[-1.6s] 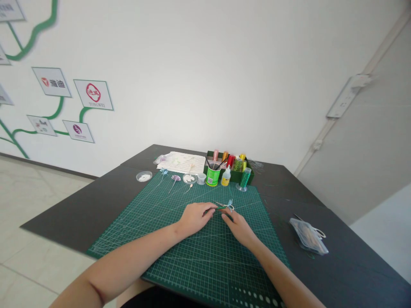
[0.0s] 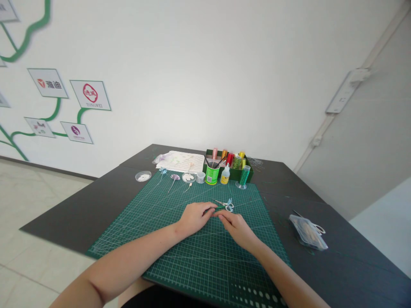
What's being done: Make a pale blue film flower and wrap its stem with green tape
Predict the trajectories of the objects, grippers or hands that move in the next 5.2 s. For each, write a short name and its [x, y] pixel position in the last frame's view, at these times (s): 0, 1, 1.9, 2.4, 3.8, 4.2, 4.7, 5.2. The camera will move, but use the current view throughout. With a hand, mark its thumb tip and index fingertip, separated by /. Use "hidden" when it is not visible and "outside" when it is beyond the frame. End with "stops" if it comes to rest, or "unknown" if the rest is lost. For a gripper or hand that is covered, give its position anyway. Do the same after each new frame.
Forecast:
pale blue film flower with green stem: [224, 207] hidden [232, 233] [235, 237] [234, 223] [225, 203] stops
left hand: [213, 210]/[218, 208] [215, 219]/[220, 219] [219, 231]/[224, 233] [220, 233]/[224, 234] [220, 223]/[227, 222] [215, 207]/[219, 205] [212, 204]/[217, 202] [211, 204]/[216, 202]
right hand: [219, 216]/[211, 217] [224, 212]/[215, 211] [228, 206]/[222, 208] [226, 207]/[222, 212] [234, 199]/[236, 209] [230, 205]/[226, 200] [216, 217]/[210, 208] [218, 215]/[216, 222]

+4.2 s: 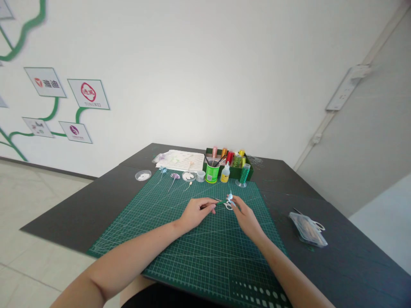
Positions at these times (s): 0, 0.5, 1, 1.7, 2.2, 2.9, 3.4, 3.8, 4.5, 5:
pale blue film flower with green stem: [225, 201] [222, 200] [222, 201] [227, 216] [232, 228] [234, 237] [234, 237] [234, 237] [234, 232] [234, 225]
left hand: [215, 205]/[220, 203] [212, 203]/[217, 200] [211, 203]/[216, 200] [215, 216]/[220, 216] [218, 227]/[224, 227] [220, 232]/[225, 234] [222, 232]/[225, 233] [222, 233]/[226, 233] [220, 230]/[227, 227] [222, 226]/[227, 222]
right hand: [230, 203]/[226, 198] [216, 215]/[210, 206] [218, 213]/[216, 220] [225, 210]/[217, 213] [229, 205]/[221, 204] [227, 204]/[222, 206] [227, 204]/[222, 207] [227, 205]/[222, 209] stops

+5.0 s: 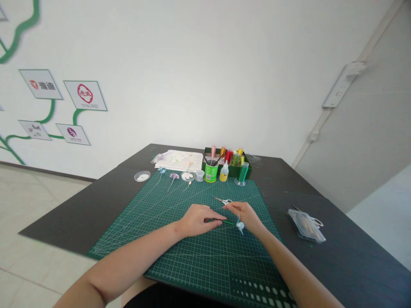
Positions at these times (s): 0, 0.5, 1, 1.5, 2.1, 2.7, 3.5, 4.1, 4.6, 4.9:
pale blue film flower with green stem: [234, 223] [233, 219] [228, 211] [220, 199] [219, 201] [220, 202] [230, 225] [235, 229] [230, 214] [223, 201]
left hand: [221, 224]/[227, 220] [221, 220]/[227, 218] [219, 214]/[222, 212] [216, 206]/[214, 205] [217, 207]/[214, 206] [217, 207]/[213, 207] [217, 225]/[219, 226] [222, 230]/[223, 230] [218, 217]/[218, 217] [216, 207]/[214, 209]
right hand: [227, 205]/[222, 210] [226, 205]/[223, 210] [226, 207]/[222, 212] [227, 203]/[226, 204] [220, 210]/[215, 210] [222, 212]/[218, 216] [225, 206]/[219, 208] [228, 201]/[223, 203] [224, 209]/[222, 212] [221, 213]/[217, 214]

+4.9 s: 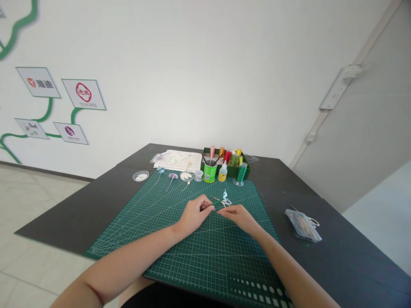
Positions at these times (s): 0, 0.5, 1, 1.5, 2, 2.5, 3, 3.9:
pale blue film flower with green stem: [221, 201] [221, 202] [225, 209] [227, 213] [228, 214] [226, 208] [225, 207] [227, 218]
left hand: [214, 207]/[212, 209] [216, 207]/[215, 206] [221, 215]/[218, 213] [222, 218]/[219, 217] [222, 218]/[218, 217] [220, 214]/[218, 213] [220, 213]/[218, 212] [219, 223]/[216, 223]
right hand: [219, 213]/[216, 214] [220, 212]/[218, 216] [232, 198]/[226, 203] [234, 197]/[223, 205] [236, 194]/[228, 214] [234, 201]/[222, 202] [224, 206]/[224, 202] [222, 223]/[213, 215]

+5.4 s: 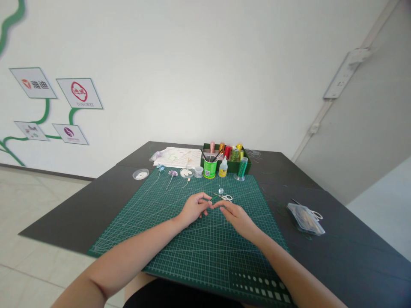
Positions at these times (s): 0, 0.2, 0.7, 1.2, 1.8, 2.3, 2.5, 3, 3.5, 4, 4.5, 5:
pale blue film flower with green stem: [218, 196] [218, 198] [229, 221] [232, 225] [233, 215] [222, 196] [221, 195] [220, 195] [221, 198] stops
left hand: [214, 203]/[212, 201] [213, 205]/[213, 203] [218, 222]/[221, 222] [221, 226]/[223, 226] [221, 218]/[220, 218] [215, 203]/[216, 200] [215, 201]/[214, 200] [215, 201]/[213, 200] [218, 205]/[216, 203] [221, 208]/[221, 202] [217, 199]/[222, 210] [220, 204]/[216, 214]
right hand: [219, 209]/[213, 210] [217, 210]/[211, 211] [225, 201]/[218, 205] [228, 195]/[222, 197] [223, 204]/[221, 208] [220, 211]/[217, 214] [224, 201]/[222, 207] [237, 192]/[239, 191] [215, 205]/[212, 204] [220, 201]/[219, 204] [217, 204]/[217, 210] [219, 203]/[217, 206]

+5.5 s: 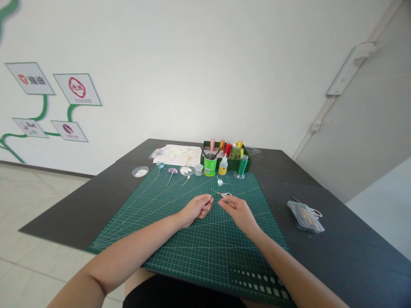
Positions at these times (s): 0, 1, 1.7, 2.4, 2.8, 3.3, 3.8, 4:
pale blue film flower with green stem: [216, 188] [232, 224] [234, 225] [222, 192] stops
left hand: [214, 194]/[211, 205] [218, 222]/[216, 232] [221, 222]/[221, 231] [210, 196]/[212, 191] [211, 197]/[214, 199] stops
right hand: [217, 202]/[220, 207] [224, 198]/[219, 198] [226, 197]/[222, 197] [220, 208]/[218, 211] [218, 209]/[218, 212] [232, 195]/[230, 193] [217, 204]/[211, 200] [213, 213]/[205, 206]

